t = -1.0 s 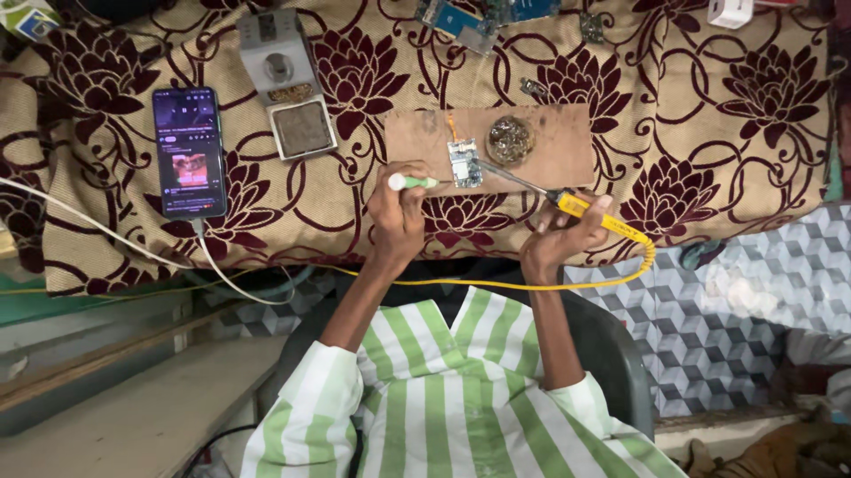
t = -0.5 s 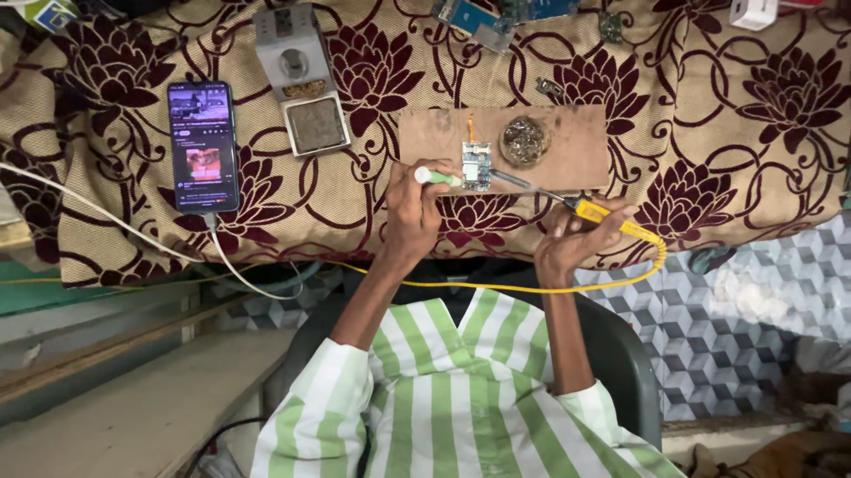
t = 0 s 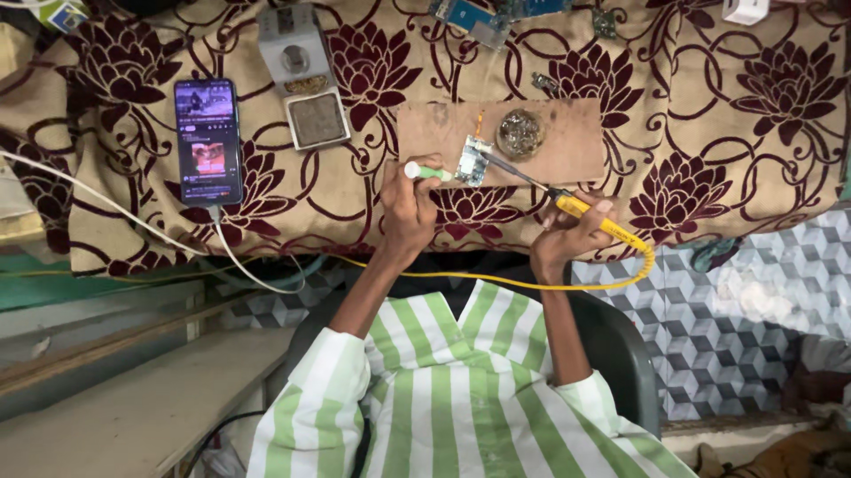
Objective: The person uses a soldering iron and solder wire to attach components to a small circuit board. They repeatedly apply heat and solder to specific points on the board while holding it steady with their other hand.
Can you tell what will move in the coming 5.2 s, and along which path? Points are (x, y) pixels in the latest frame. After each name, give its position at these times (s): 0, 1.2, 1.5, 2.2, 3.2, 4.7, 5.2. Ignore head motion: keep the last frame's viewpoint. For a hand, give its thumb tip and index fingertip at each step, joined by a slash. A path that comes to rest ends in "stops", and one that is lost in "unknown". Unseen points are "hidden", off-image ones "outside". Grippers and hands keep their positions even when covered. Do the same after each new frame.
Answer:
yellow soldering iron: (572, 204) (550, 228) (577, 222) (567, 205) (564, 161) (554, 138) (545, 150)
small circuit board: (472, 161) (465, 164) (461, 164) (452, 157) (446, 154) stops
right hand: (609, 203)/(584, 200) (581, 225)/(563, 227) (615, 222)/(590, 225) (602, 199)/(577, 205) (597, 142)/(583, 162) (567, 120)/(554, 137) (547, 139)/(550, 147)

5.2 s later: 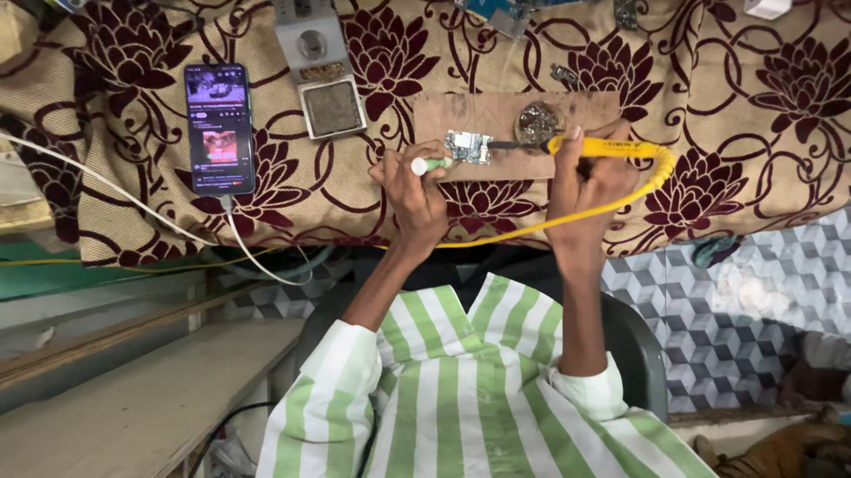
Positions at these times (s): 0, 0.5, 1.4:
yellow soldering iron: (569, 146) (561, 153) (550, 164)
green and white screwdriver: (432, 165) (432, 163) (432, 108)
left hand: (436, 160)/(438, 156) (434, 163)/(438, 153) (391, 124)/(408, 79)
right hand: (572, 135)/(574, 143) (552, 139)/(565, 158) (538, 146)/(546, 167)

